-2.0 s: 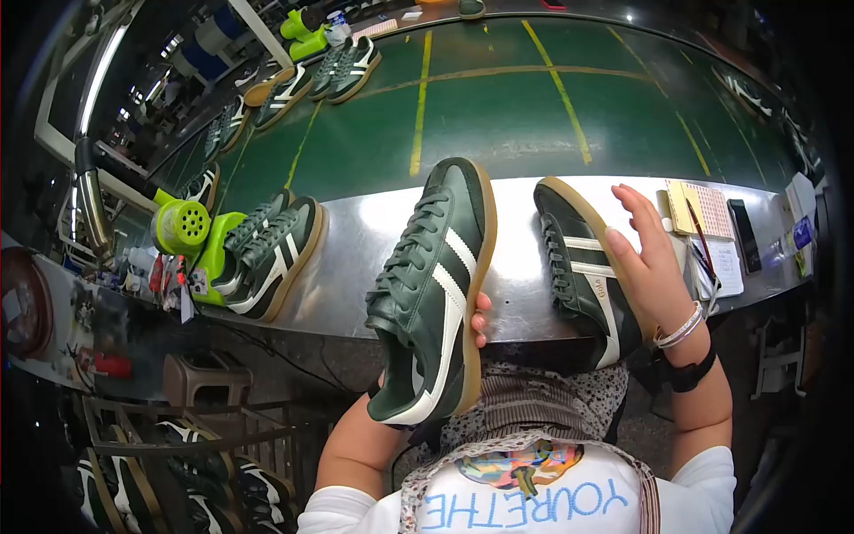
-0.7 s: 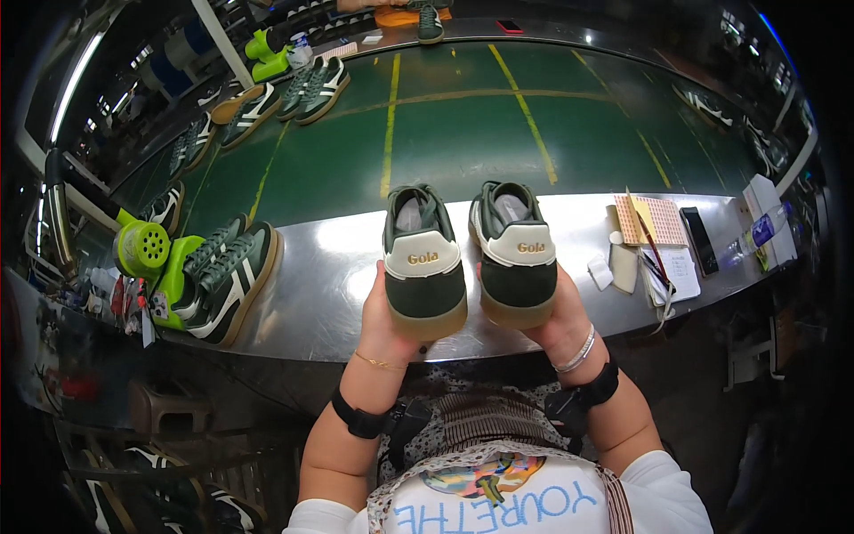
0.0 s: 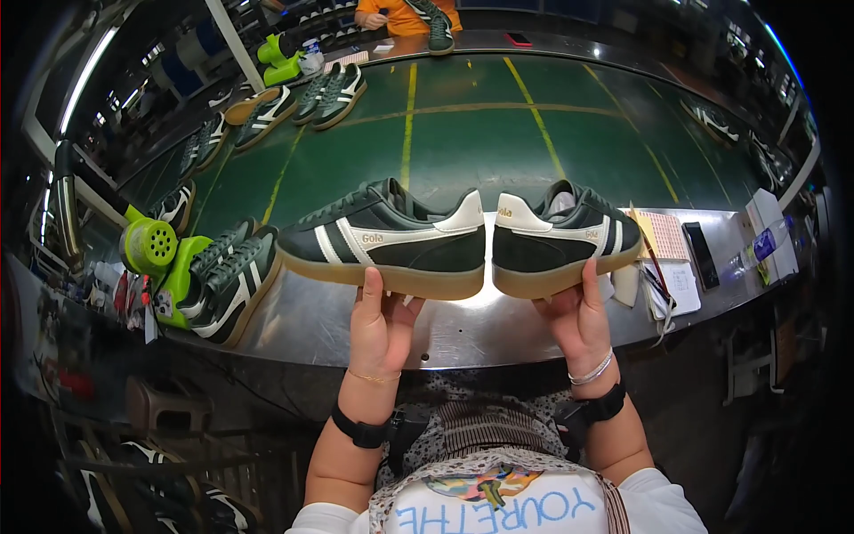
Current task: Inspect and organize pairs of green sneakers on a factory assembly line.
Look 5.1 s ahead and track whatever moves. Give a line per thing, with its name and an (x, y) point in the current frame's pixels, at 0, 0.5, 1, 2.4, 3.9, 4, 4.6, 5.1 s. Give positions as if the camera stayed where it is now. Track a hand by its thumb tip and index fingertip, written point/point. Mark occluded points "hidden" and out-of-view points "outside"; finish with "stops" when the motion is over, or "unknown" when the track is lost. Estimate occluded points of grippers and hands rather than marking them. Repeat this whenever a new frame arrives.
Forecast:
green sneaker with white stripes: (384, 247) (373, 254) (381, 253) (378, 258) (485, 262) (472, 266) stops
green sneaker with white stripes: (563, 243) (592, 248) (585, 251) (569, 259) (532, 236) (533, 235) (520, 240) (520, 240)
green sneaker with white stripes: (339, 97) (339, 97) (339, 97) (339, 97) (339, 97) (339, 97) (339, 97) (373, 39)
green sneaker with white stripes: (315, 95) (315, 95) (315, 95) (315, 95) (315, 95) (315, 95) (315, 95) (356, 30)
left hand: (368, 270)/(389, 255) (391, 283)/(389, 269) (384, 285)/(392, 270) (362, 288)/(382, 281) (432, 335)/(439, 314) (419, 328)/(425, 308) (356, 103)/(353, 82) (378, 97)/(370, 81)
right hand: (593, 259)/(565, 250) (600, 276)/(591, 264) (590, 274)/(580, 265) (571, 283)/(566, 272) (536, 346)/(531, 304) (535, 347)/(532, 306) (565, 339)/(556, 330) (552, 338)/(547, 330)

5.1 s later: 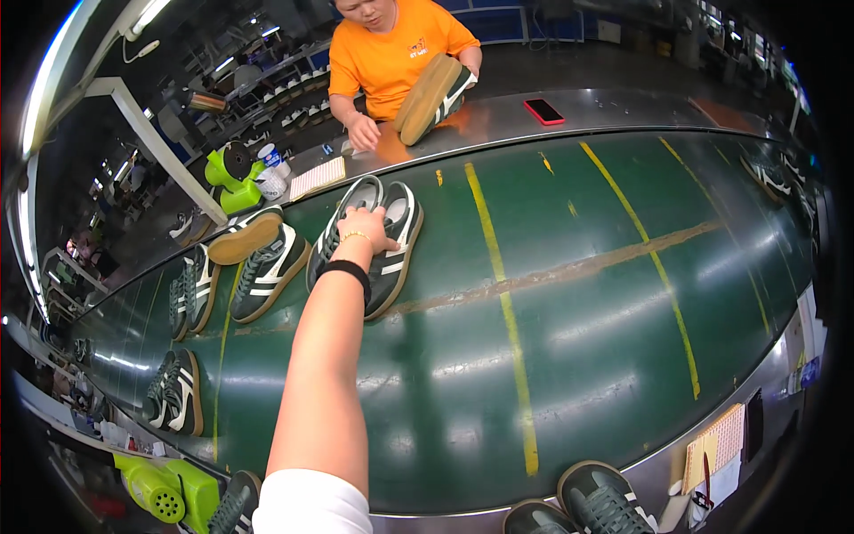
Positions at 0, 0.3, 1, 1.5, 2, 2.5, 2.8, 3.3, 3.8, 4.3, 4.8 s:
green sneaker with white stripes: (391, 251) (423, 446) outside outside outside outside outside outside outside stops
green sneaker with white stripes: (347, 224) (431, 365) outside outside outside outside outside outside outside outside outside
left hand: (395, 252)/(378, 218) (377, 429)/(387, 415) outside outside outside outside outside outside outside outside outside

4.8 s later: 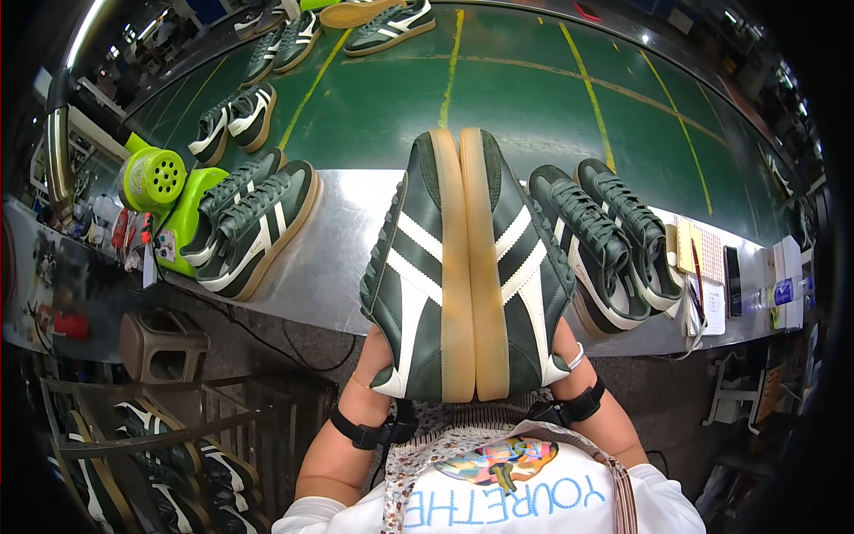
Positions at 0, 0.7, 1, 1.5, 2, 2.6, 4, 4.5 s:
green sneaker with white stripes: (419, 267) (411, 264) (412, 245) (418, 236) (407, 233) (409, 245) (396, 266) (405, 245)
green sneaker with white stripes: (515, 267) (521, 257) (518, 242) (521, 233) (521, 232) (511, 242) (512, 260) (498, 235)
left hand: (402, 304)/(425, 292) (394, 323)/(411, 297) (422, 342)/(386, 268) (427, 340)/(385, 275) (408, 333)/(387, 279) (402, 332)/(400, 285) (350, 259)/(387, 252) (374, 243)/(411, 226)
right hand: (528, 311)/(509, 291) (535, 311)/(518, 288) (525, 325)/(550, 256) (520, 332)/(553, 261) (531, 327)/(549, 271) (534, 324)/(541, 272) (562, 255)/(536, 244) (530, 230)/(497, 221)

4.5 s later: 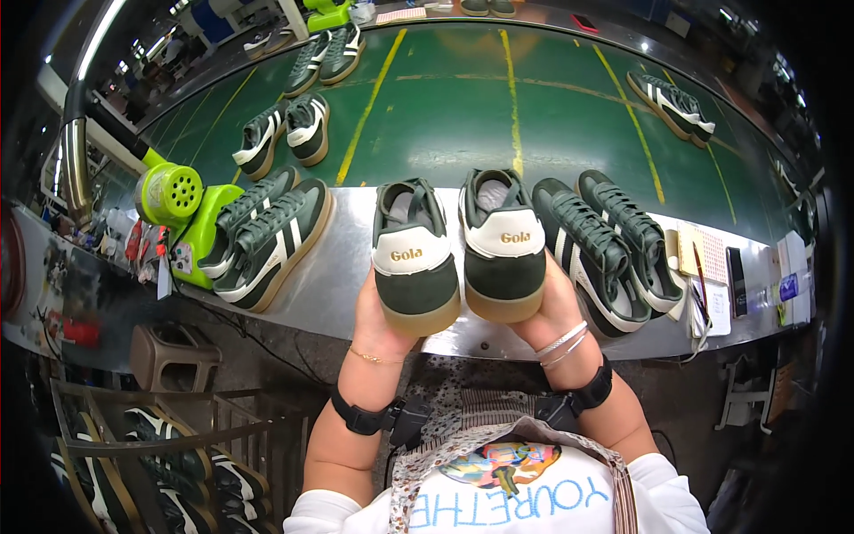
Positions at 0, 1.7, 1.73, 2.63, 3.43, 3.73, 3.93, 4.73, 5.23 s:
green sneaker with white stripes: (415, 256) (390, 270) (387, 272) (465, 295) (490, 295) (498, 290) (501, 292) (492, 244) (515, 231)
green sneaker with white stripes: (502, 246) (691, 249) (695, 250) (609, 315) (590, 304) (591, 302) (596, 301) (600, 251) (596, 234)
left hand: (386, 255)/(420, 239) (342, 280)/(386, 267) (340, 283)/(385, 269) (442, 322)/(494, 325) (438, 301)/(465, 278) (444, 288)/(470, 268) (455, 287)/(477, 263) (467, 234)/(517, 228) (461, 219)/(508, 209)
right hand: (532, 240)/(501, 232) (706, 280)/(690, 251) (716, 283)/(694, 251) (628, 327)/(577, 331) (655, 316)/(627, 284) (659, 304)/(628, 276) (660, 302)/(628, 281) (644, 248)/(608, 235) (652, 237)/(611, 215)

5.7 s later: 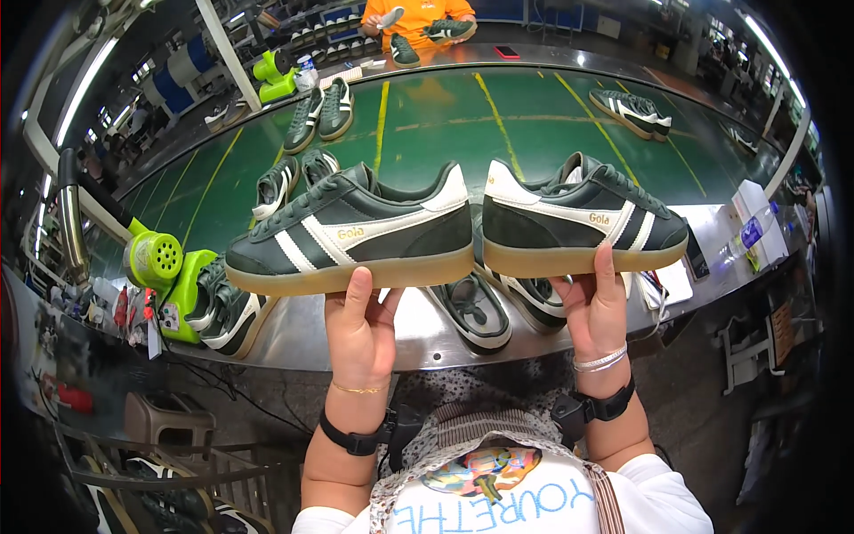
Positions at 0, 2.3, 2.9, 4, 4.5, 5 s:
green sneaker with white stripes: (531, 296) (531, 296) (483, 228) (565, 234) stops
green sneaker with white stripes: (354, 236) (293, 347) (332, 334) (319, 344) (319, 344) (325, 324)
green sneaker with white stripes: (580, 224) (361, 328) (387, 321) (397, 324) (395, 323) (373, 297)
left hand: (354, 269)/(361, 259) (294, 371)/(327, 335) (300, 346)/(318, 338) (359, 292)/(370, 271) (361, 289)/(358, 274) (313, 339)/(322, 309)
right hand: (608, 246)/(589, 237) (389, 323)/(398, 301) (542, 327)/(546, 296) (407, 391)/(397, 352) (418, 394)/(407, 358) (359, 407)/(328, 380)

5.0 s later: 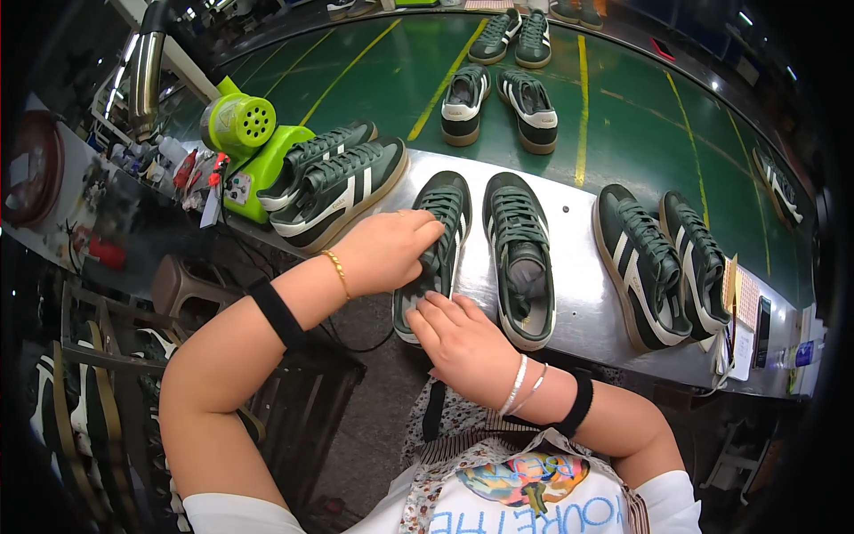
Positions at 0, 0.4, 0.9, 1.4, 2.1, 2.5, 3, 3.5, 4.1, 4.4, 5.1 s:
green sneaker with white stripes: (640, 267) (640, 267) (640, 267) (640, 267) (640, 267) (640, 267) (640, 267) (640, 267) (640, 267) (647, 287) (679, 249)
green sneaker with white stripes: (697, 262) (697, 262) (697, 262) (697, 262) (695, 275) (633, 273) (633, 273) (633, 273) (633, 273) (692, 288) (721, 279)
green sneaker with white stripes: (432, 254) (434, 265) (441, 256) (442, 229) (432, 228) stops
green sneaker with white stripes: (520, 259) (520, 259) (510, 259) (569, 255) (527, 444) (496, 435) (512, 420) (521, 419) (532, 414) (571, 423) (645, 292)
small grey-beige cleaning pad: (714, 327) (714, 327) (714, 327) (714, 327) (714, 327) (714, 327) (705, 316) (570, 432) (593, 427) (639, 435) (707, 356)
left hand: (407, 265)/(431, 234) (430, 194)/(437, 181) (437, 268)/(433, 258) (454, 241)/(460, 208) (471, 458)/(504, 363) (468, 433)/(483, 380) (494, 441)/(517, 379) (514, 440)/(525, 391) (525, 287)/(515, 247) (623, 289)/(614, 261) (404, 310)/(415, 271)
right hand: (435, 360)/(417, 321) (444, 332)/(440, 285) (521, 311)/(542, 249) (586, 282)/(579, 246) (697, 333)/(714, 311) (649, 322)/(666, 297) (701, 315)/(719, 307) (588, 432)/(576, 394) (594, 427)/(563, 384) (650, 431)/(634, 424) (718, 339)/(705, 309)

